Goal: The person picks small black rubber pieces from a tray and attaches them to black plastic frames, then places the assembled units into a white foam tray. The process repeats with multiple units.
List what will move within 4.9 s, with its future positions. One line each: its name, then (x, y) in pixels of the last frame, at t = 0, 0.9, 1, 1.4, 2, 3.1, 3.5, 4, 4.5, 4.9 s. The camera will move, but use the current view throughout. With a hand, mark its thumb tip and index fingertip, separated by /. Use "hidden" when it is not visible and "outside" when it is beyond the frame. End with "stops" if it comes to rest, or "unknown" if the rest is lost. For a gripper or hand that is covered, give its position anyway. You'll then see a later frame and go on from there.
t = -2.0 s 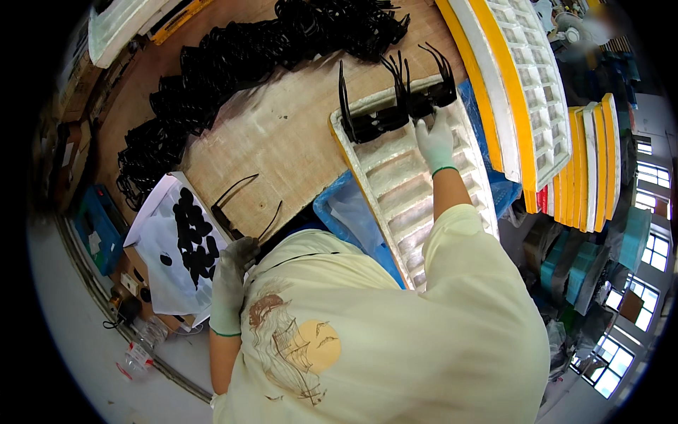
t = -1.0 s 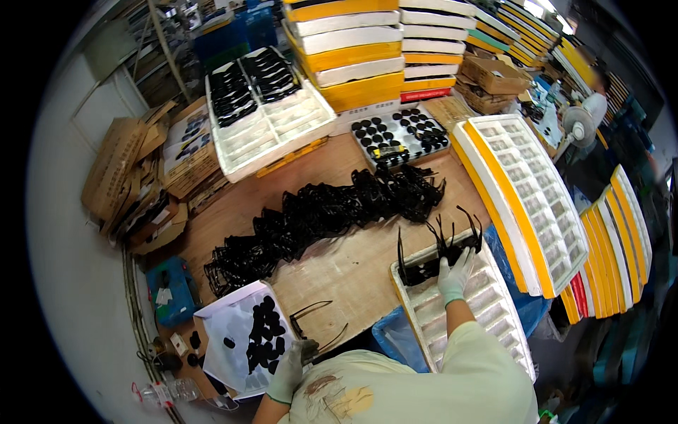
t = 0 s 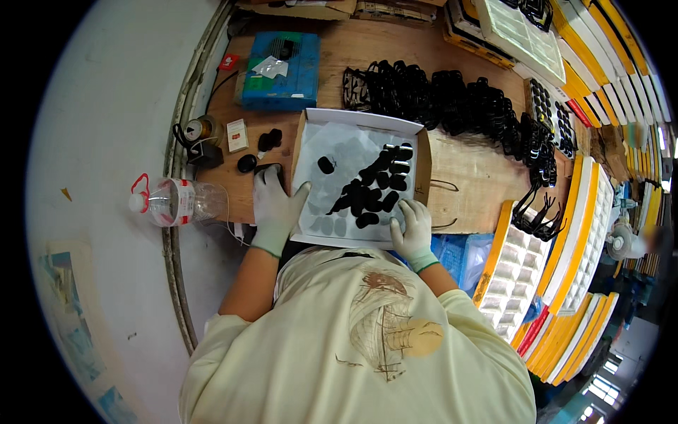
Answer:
white tissue paper sheet: (341, 175) (313, 124) (317, 147) (360, 237) (481, 240) hidden hidden hidden hidden hidden
black sunglasses: (434, 205) (434, 205) (434, 205) (434, 205) (434, 205) (455, 189) (458, 199) stops
black plastic sunglasses frame: hidden hidden hidden hidden hidden (331, 80) (332, 100) (311, 192) (318, 223) (326, 271)
small black lens: hidden hidden hidden hidden hidden hidden hidden (380, 159) (345, 229) (344, 272)
left hand: (302, 184)/(273, 168) (310, 226)/(306, 219) (314, 236)/(310, 229) (316, 228)/(322, 222) (308, 222)/(312, 217) (336, 68)/(335, 67) (335, 109)/(326, 107) (308, 202)/(314, 197) (310, 229)/(315, 220) (320, 278)/(328, 268)
right hand: (393, 221)/(400, 202) (353, 253)/(385, 217) (342, 256)/(376, 212) (376, 252)/(371, 231) (461, 262)/(480, 252) (446, 215)/(448, 216) (457, 215)/(462, 210) (379, 171)/(379, 159) (349, 233)/(356, 215) (351, 274)/(356, 268)

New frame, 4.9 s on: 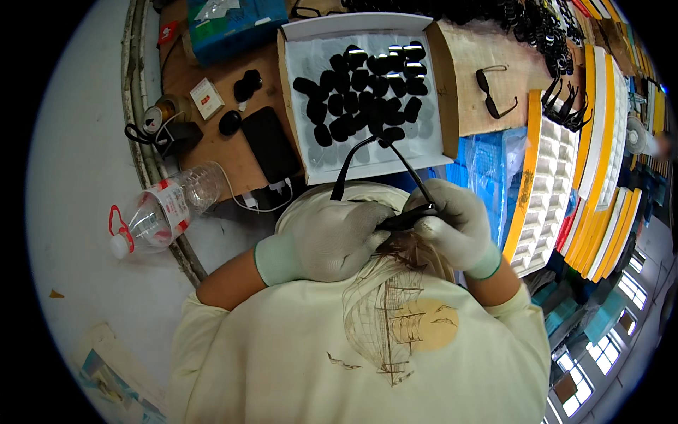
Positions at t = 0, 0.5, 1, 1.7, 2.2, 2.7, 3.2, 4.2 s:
bunch of black sunglasses: (554, 111) (554, 111) (554, 111) (554, 111) (554, 111) (549, 113) (552, 111) (485, 90)
black plastic sunglasses frame: (383, 222) (381, 214) (387, 209) (430, 180) (483, 157) (490, 160) (490, 161) (467, 165)
small black lens: (408, 217) (399, 208) (405, 201) (441, 171) hidden hidden hidden hidden
left hand: (378, 233)/(382, 216) (368, 227)/(369, 210) (384, 222)/(386, 202) (425, 191)/(420, 180) (488, 163)/(478, 157) (498, 163)/(485, 160) (497, 166)/(485, 162) (473, 173)/(460, 166)
right hand: (420, 218)/(420, 208) (410, 218)/(403, 215) (414, 217)/(401, 206) (453, 192)/(452, 183) (552, 127)/(555, 125) (549, 115)/(561, 106) (552, 120)/(550, 110) (490, 95)/(486, 87)

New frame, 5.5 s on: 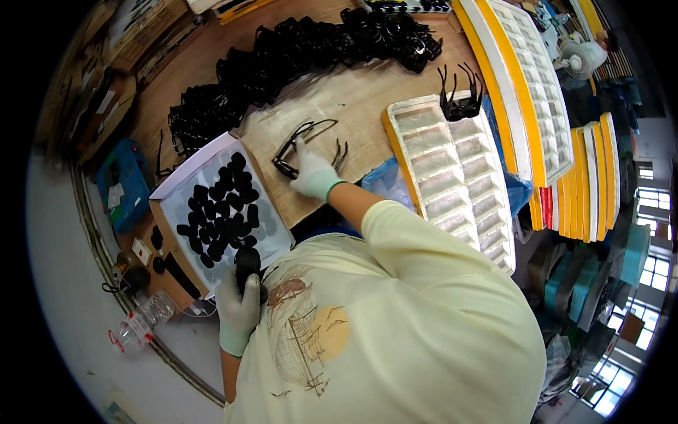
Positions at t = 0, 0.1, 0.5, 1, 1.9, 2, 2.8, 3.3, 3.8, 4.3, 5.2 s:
black sunglasses: (286, 170) (286, 170) (286, 170) (286, 170) (286, 170) (286, 170) (286, 170) (286, 170) (286, 170) (284, 185) (307, 158)
bunch of black sunglasses: (293, 164) (284, 165) (293, 172) (293, 172) (293, 172) (293, 172) (293, 172) (293, 172) (293, 172) (301, 172) (324, 147)
bunch of black sunglasses: (462, 108) (462, 108) (462, 108) (460, 112) (307, 147) (299, 152) (306, 142) (312, 140) (313, 150) (318, 160) (341, 139)
black plastic sunglasses frame: (248, 272) (251, 268) (260, 258) (285, 239) (283, 248) (277, 253) (252, 272) (241, 271) (243, 269) (247, 263) (229, 271)
left hand: (253, 276)/(251, 272) (255, 273)/(252, 269) (265, 262)/(262, 259) (288, 245)/(283, 242) (290, 256)/(282, 253) (283, 262)/(276, 258) (258, 281)/(253, 275) (246, 281)/(244, 276) (248, 279)/(243, 275) (252, 275)/(247, 272) (229, 283)/(232, 276)
right hand: (296, 186)/(302, 140) (289, 184)/(297, 140) (311, 156)/(320, 132) (455, 119)/(452, 106) (317, 159)/(315, 148) (308, 162)/(307, 152) (302, 146)/(308, 135) (310, 145)/(314, 148) (308, 152)/(319, 142) (335, 182)/(333, 172) (293, 217)/(290, 182)

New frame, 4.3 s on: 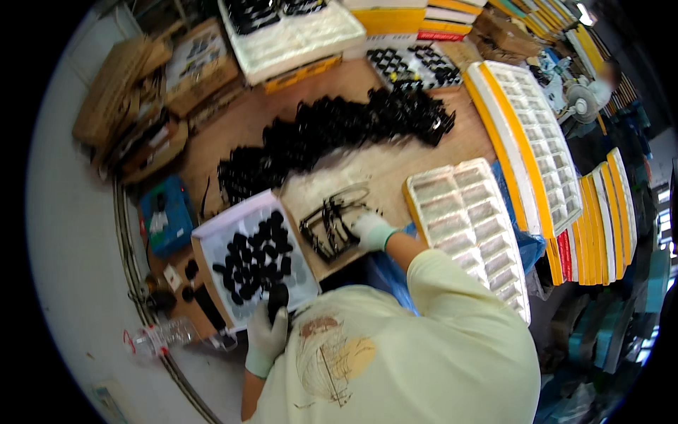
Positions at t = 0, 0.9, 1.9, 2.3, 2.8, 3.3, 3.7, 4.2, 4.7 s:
black sunglasses: (315, 243) (334, 222) stops
bunch of black sunglasses: (329, 233) (351, 214) stops
bunch of black sunglasses: (345, 224) (365, 205) stops
black plastic sunglasses frame: (278, 302) (261, 306) (297, 285) (326, 247) (242, 298) (223, 318) (217, 318) (214, 329) (226, 319)
small black lens: hidden hidden hidden (233, 249) (219, 287) (212, 310) (207, 312) (204, 321) (217, 310)
left hand: (281, 312)/(276, 310) (260, 315)/(262, 311) (244, 239)/(230, 231) (239, 251)/(235, 250) (230, 291)/(227, 282) (209, 314)/(219, 305) (206, 318)/(213, 314) (200, 332)/(209, 327) (213, 318)/(220, 310)
right hand: (360, 244)/(358, 234) (322, 266)/(321, 237) (300, 297)/(302, 259) (329, 263)/(320, 230) (250, 310)/(246, 287) (232, 323)/(230, 320) (225, 328)/(224, 322) (220, 338)/(222, 337) (227, 323)/(228, 321)

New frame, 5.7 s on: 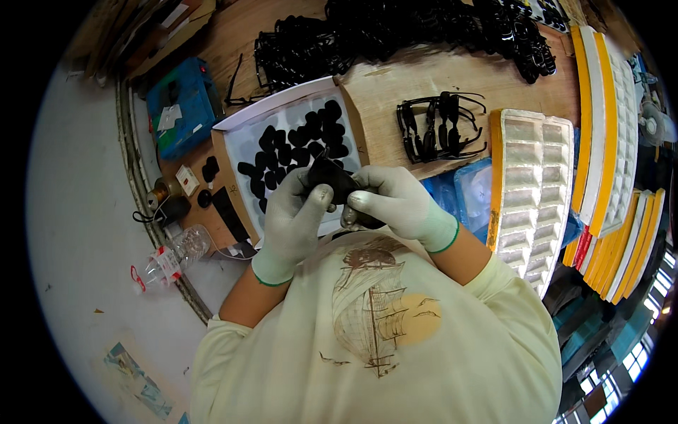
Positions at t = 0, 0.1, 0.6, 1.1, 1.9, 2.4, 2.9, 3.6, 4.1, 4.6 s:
white foam tray with yellow edge: (533, 196) (533, 196) (533, 196) (533, 196) (518, 207) (626, 233) (620, 185) stops
black plastic sunglasses frame: (344, 191) (336, 197) (268, 228) (277, 244) (341, 228) (411, 221) (395, 218) (322, 212) (313, 230) (272, 238)
small black lens: (329, 177) (322, 184) (255, 219) (267, 234) hidden hidden hidden hidden hidden hidden
left hand: (325, 186)/(331, 179) (316, 197)/(322, 186) (260, 234)/(264, 222) (270, 251)/(268, 234) (332, 192)/(335, 184) (415, 227)/(413, 218) (400, 231)/(388, 220) (331, 232)/(333, 225) (303, 250)/(304, 237) (260, 260)/(260, 246)
right hand: (355, 197)/(343, 197) (346, 205)/(336, 207) (279, 238)/(280, 229) (282, 260)/(283, 248) (488, 234)/(498, 223) (616, 205)/(631, 198) (439, 236)/(432, 210) (360, 250)/(354, 227) (315, 251)/(318, 232) (271, 257)/(272, 235)

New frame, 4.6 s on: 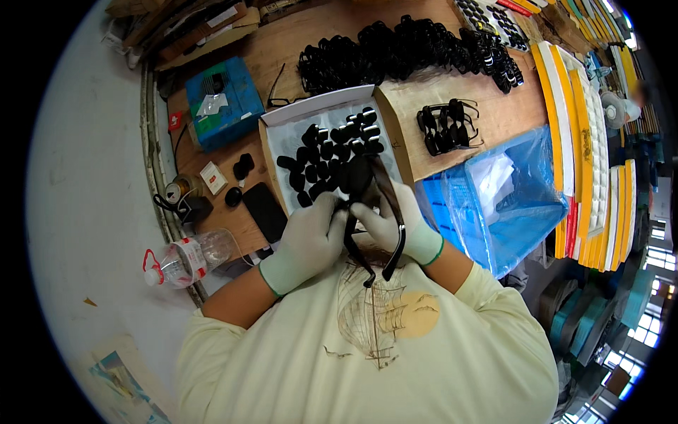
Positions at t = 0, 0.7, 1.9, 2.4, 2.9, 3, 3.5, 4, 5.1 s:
black plastic sunglasses frame: (356, 189) (393, 154) hidden hidden hidden hidden hidden hidden hidden
black plastic sunglasses frame: (283, 101) (283, 101) (273, 156) (304, 200) (340, 206) (341, 213) (336, 225) (333, 226) (322, 228)
small black lens: hidden hidden (364, 193) (367, 184) (356, 195) (349, 200) (344, 212) (340, 213) (331, 215)
left hand: (342, 213)/(338, 203) (294, 165)/(263, 147) (263, 144)/(257, 133) (306, 198)/(302, 172) (337, 211)/(338, 206) (338, 218)/(341, 212) (330, 228)/(340, 227) (326, 226)/(333, 229) (314, 231)/(321, 230)
right hand: (355, 207)/(356, 186) (411, 167)/(403, 145) (371, 197)/(365, 189) (368, 192)/(358, 168) (355, 197)/(357, 188) (362, 198)/(361, 193) (355, 208)/(343, 214) (348, 208)/(342, 220) (338, 219)/(338, 228)

